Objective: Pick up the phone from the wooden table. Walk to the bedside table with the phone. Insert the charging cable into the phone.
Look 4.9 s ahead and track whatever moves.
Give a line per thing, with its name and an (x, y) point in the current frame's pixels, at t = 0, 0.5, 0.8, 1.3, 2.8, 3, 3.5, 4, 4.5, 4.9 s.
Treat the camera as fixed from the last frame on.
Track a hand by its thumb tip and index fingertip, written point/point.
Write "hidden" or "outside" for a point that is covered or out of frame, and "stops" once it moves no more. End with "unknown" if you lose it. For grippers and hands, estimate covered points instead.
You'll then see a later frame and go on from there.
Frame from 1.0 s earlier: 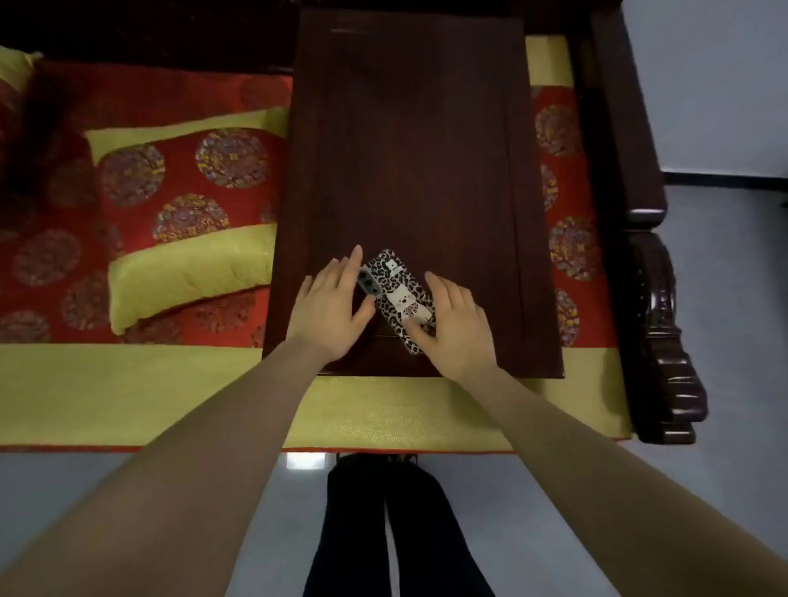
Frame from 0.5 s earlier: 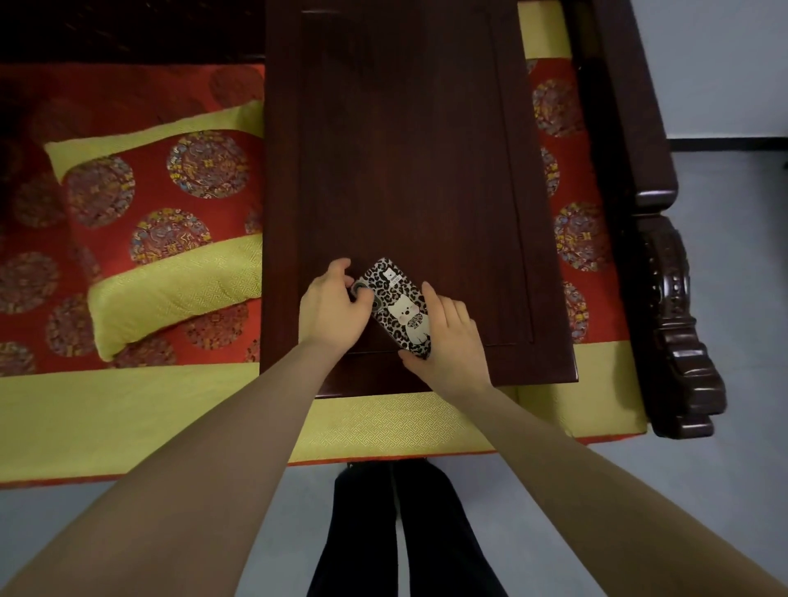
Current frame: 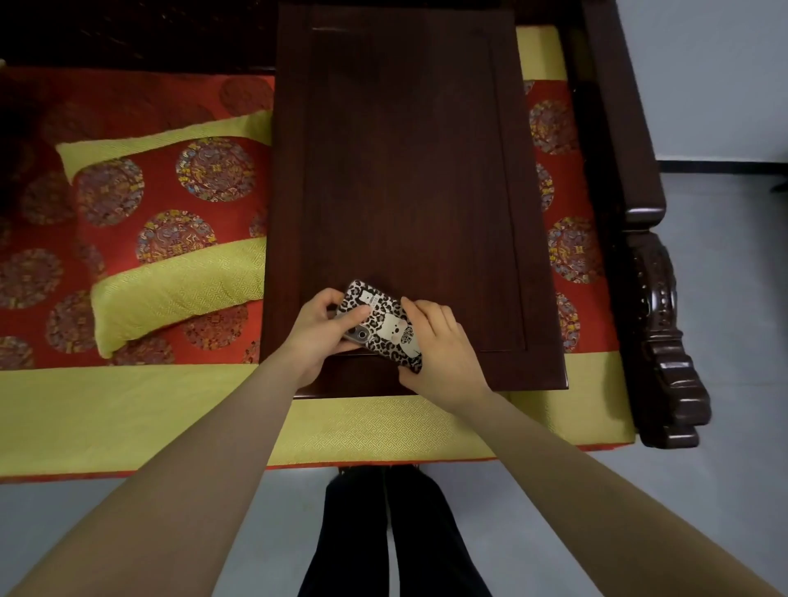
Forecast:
phone in leopard-print case: (380, 325) (211, 392) outside outside outside outside outside outside outside outside
left hand: (368, 308)/(357, 308) (144, 409)/(162, 398) outside outside outside outside outside outside outside outside
right hand: (402, 368)/(406, 300) (272, 418)/(218, 342) outside outside outside outside outside outside outside outside

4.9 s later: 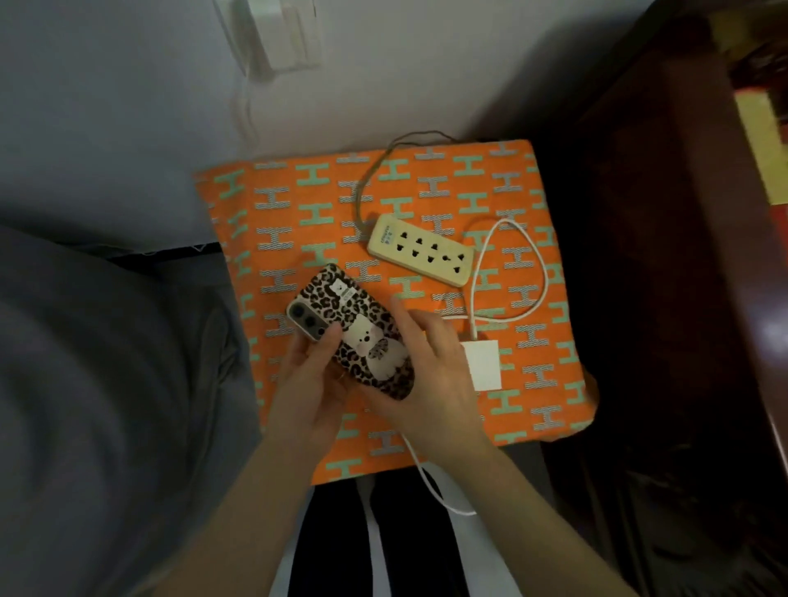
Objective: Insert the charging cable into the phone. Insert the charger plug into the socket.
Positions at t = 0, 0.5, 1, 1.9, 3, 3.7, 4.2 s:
phone in leopard-print case: (353, 332) (333, 333) (339, 325) (338, 336) (331, 333) (331, 342) (331, 342)
white charging cable: (465, 318) (465, 318) (438, 321) (438, 322) (417, 325) (459, 316) (437, 299)
white charger plug: (481, 364) (481, 364) (481, 364) (481, 364) (476, 360) (463, 224) (429, 242)
left hand: (342, 330)/(339, 307) (310, 317)/(311, 296) (315, 316)/(329, 307) (311, 328)/(315, 314) (329, 304)/(316, 301) (401, 265)/(408, 211) (405, 274)/(399, 229)
right hand: (360, 377)/(390, 299) (431, 365)/(442, 367) (420, 371)/(420, 362) (420, 374)/(419, 385) (446, 367)/(495, 337) (448, 237)/(469, 213) (427, 250)/(436, 232)

